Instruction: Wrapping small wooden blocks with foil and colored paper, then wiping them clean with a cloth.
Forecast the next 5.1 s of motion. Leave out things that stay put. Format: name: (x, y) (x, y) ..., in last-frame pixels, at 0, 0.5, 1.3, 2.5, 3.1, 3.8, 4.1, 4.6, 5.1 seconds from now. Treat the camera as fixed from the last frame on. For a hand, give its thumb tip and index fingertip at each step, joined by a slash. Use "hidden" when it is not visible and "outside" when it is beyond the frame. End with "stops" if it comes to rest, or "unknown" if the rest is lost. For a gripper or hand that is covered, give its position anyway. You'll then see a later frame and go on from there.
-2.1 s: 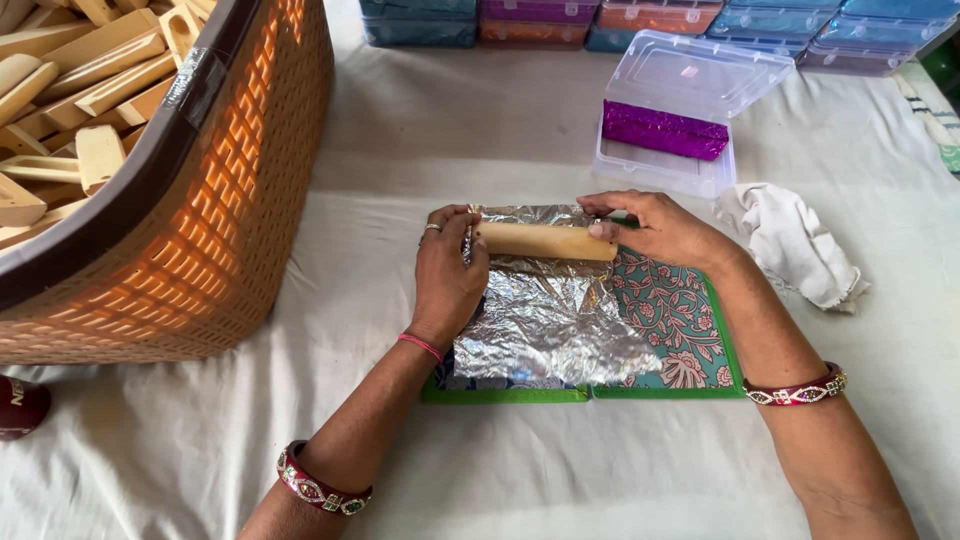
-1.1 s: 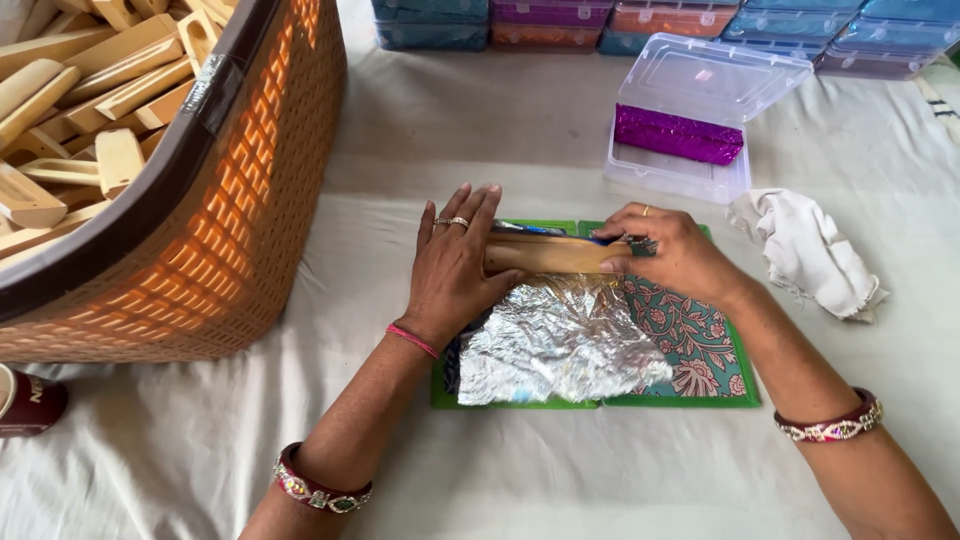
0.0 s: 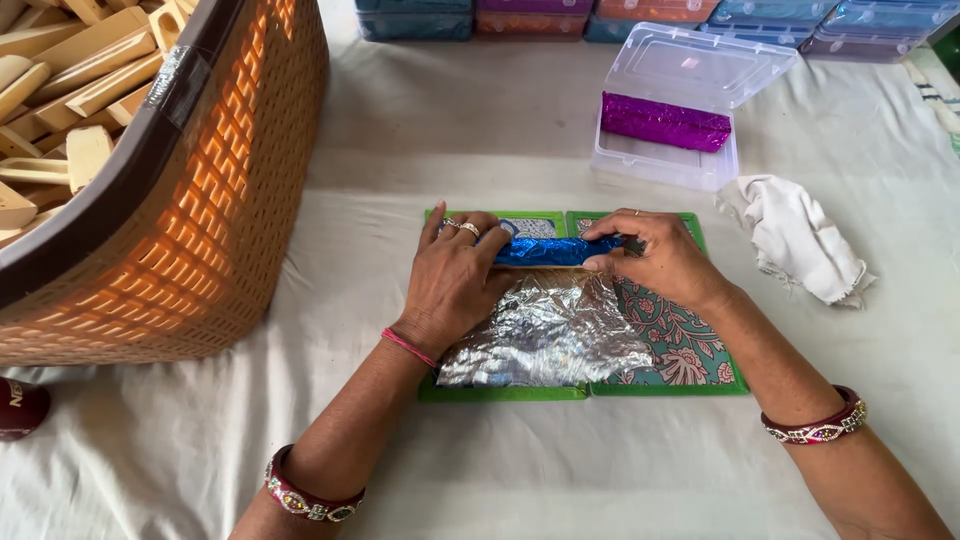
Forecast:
blue and silver foil sheet: (545, 307) (541, 307) (537, 308) (520, 287) (522, 295) (512, 298) (509, 298) (507, 299) (498, 297)
left hand: (511, 275)/(508, 231) (516, 271)/(507, 232) (508, 274)/(505, 232) (488, 255)/(486, 215) (485, 268)/(483, 235) (486, 269)/(483, 229) (480, 279)/(480, 246) (475, 291)/(478, 245) (452, 287)/(466, 261)
right hand: (588, 267)/(584, 236) (582, 270)/(587, 238) (608, 254)/(596, 232) (581, 277)/(582, 241) (588, 259)/(580, 239) (574, 291)/(571, 255) (565, 293)/(566, 253) (556, 303)/(551, 266) (529, 322)/(529, 278)

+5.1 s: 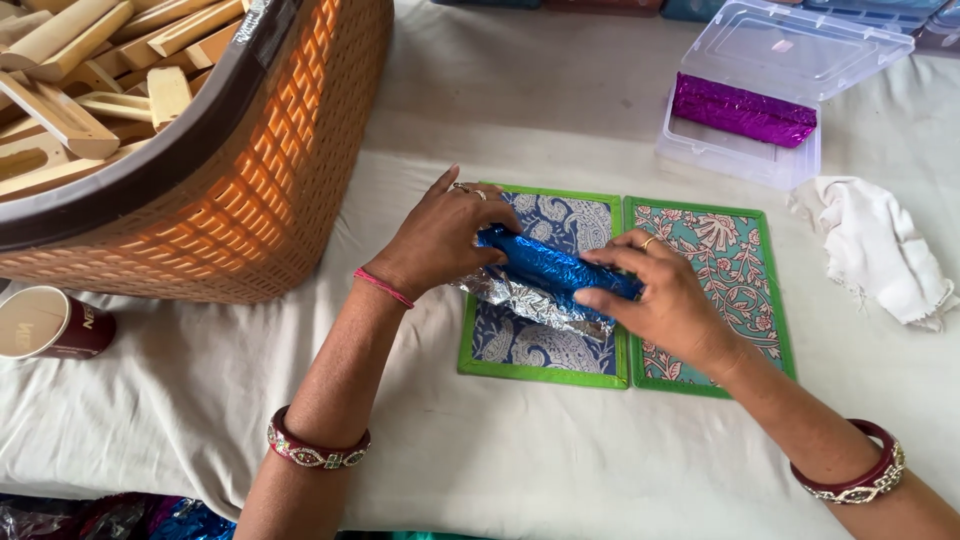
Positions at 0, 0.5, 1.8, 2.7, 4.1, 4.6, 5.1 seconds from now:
blue and silver foil sheet: (546, 276) (548, 260) (542, 259) (558, 260) (621, 224) (769, 112) (759, 110)
left hand: (500, 261)/(516, 235) (506, 269)/(513, 231) (507, 258)/(501, 233) (506, 267)/(504, 236) (538, 202)/(539, 208) (705, 94)/(681, 106) (693, 122)/(684, 89)
right hand: (576, 305)/(581, 259) (589, 298)/(591, 256) (586, 298)/(591, 261) (659, 298)/(657, 242) (647, 259)/(654, 218) (788, 140)/(794, 104) (771, 137)/(780, 105)

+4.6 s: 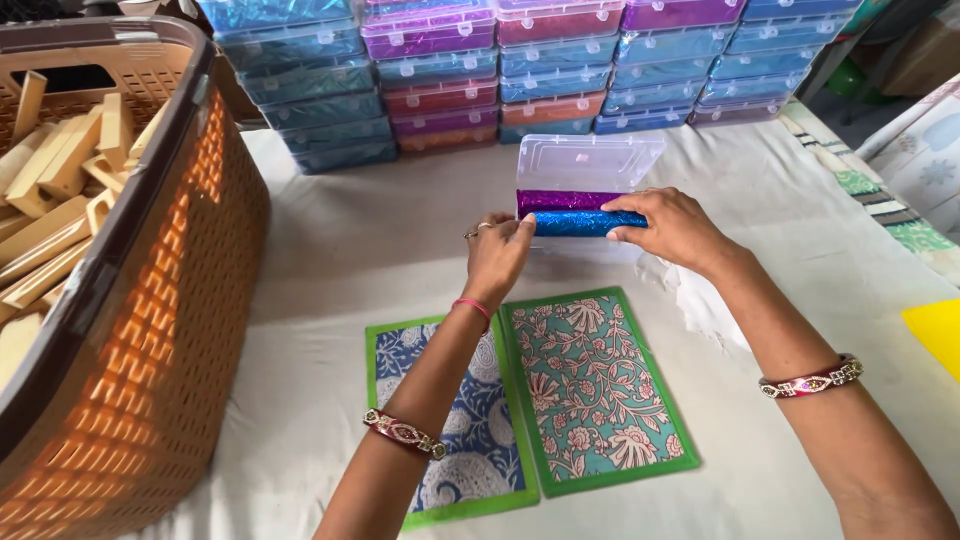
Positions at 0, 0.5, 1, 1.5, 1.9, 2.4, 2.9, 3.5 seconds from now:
left hand: (531, 218)/(523, 225) (532, 240)/(518, 214) (530, 246)/(529, 222) (537, 248)/(527, 219) (555, 248)/(531, 220) (565, 244)/(545, 215) (551, 236)/(531, 210) (521, 238)/(505, 213)
right hand: (609, 238)/(605, 208) (599, 236)/(598, 209) (597, 238)/(590, 212) (633, 238)/(637, 212) (628, 232)/(628, 209) (594, 235)/(595, 216) (627, 235)/(634, 213) (651, 202)/(658, 192)

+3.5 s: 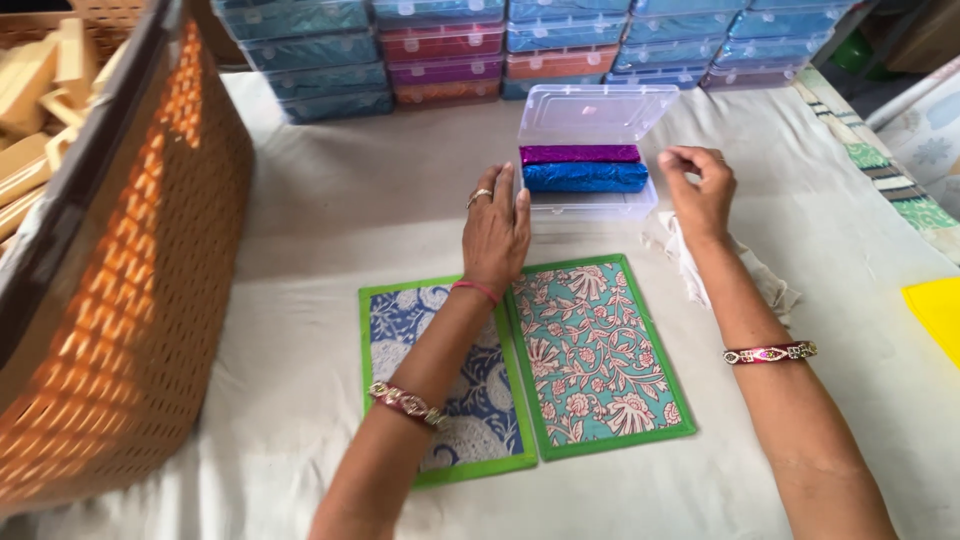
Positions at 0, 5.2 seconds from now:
left hand: (524, 191)/(507, 165) outside

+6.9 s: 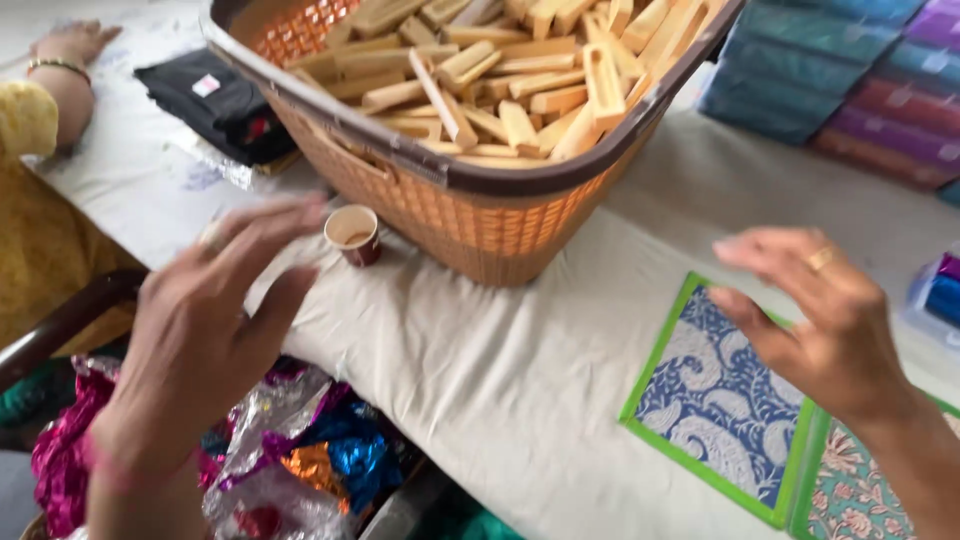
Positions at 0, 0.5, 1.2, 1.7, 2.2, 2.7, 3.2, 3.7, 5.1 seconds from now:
orange plastic basket with brown rim: (473, 112) (518, 31) (531, 15) (538, 21) (536, 23) (536, 19) (546, 23) (691, 57) (707, 173)
left hand: (316, 274)/(323, 225) (495, 15)/(468, 8) (444, 14)/(441, 15) (440, 30)/(425, 13) (468, 38)/(444, 47) (406, 92)/(382, 82) (418, 89)/(401, 83) unknown
right hand: (707, 306)/(720, 267) (618, 198)/(628, 127) (603, 200)/(623, 125) (598, 204)/(620, 127) (598, 207)/(621, 130) (588, 196)/(612, 121) (582, 199)/(607, 124) (635, 241)/(682, 154) outside

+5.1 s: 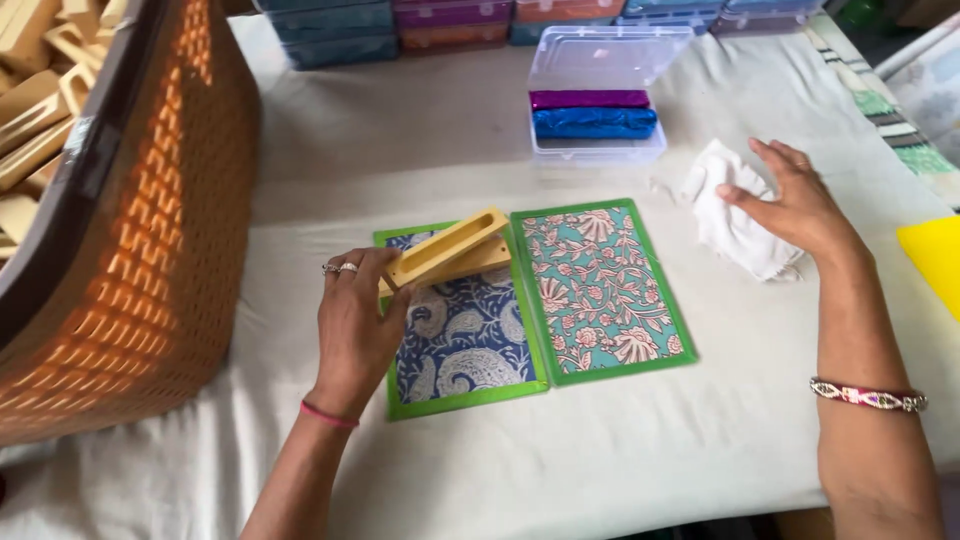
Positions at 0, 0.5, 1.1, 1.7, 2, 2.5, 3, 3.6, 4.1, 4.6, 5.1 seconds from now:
grooved wooden block: (446, 247) (569, 291) (556, 288) (554, 286) (526, 285) (548, 262) (546, 272) (545, 265) (552, 250) (545, 260) (541, 253)
wooden block with two holes: (462, 262) (437, 262) stops
white cloth: (741, 213) (682, 229) (656, 271) (634, 278) (576, 286) (579, 286) (598, 269) (555, 281) (552, 290) (595, 248) (613, 242)
left hand: (412, 290)/(398, 257) (515, 323)/(506, 271) (513, 329)/(498, 254) (512, 327)/(498, 259) (502, 316)/(494, 257) (509, 313)/(492, 267) (508, 321)/(499, 266) (503, 320)/(498, 288) (513, 307)/(505, 283) (520, 314)/(505, 294) (512, 300)/(497, 292)
right hand: (720, 196)/(751, 145) (690, 225)/(668, 187) (629, 283)/(596, 275) (599, 297)/(575, 282) (570, 292)/(544, 281) (573, 293)/(542, 260) (599, 264)/(572, 247) (560, 299)/(529, 269) (553, 302)/(520, 265) (604, 253)/(583, 216) (611, 250)/(589, 214)

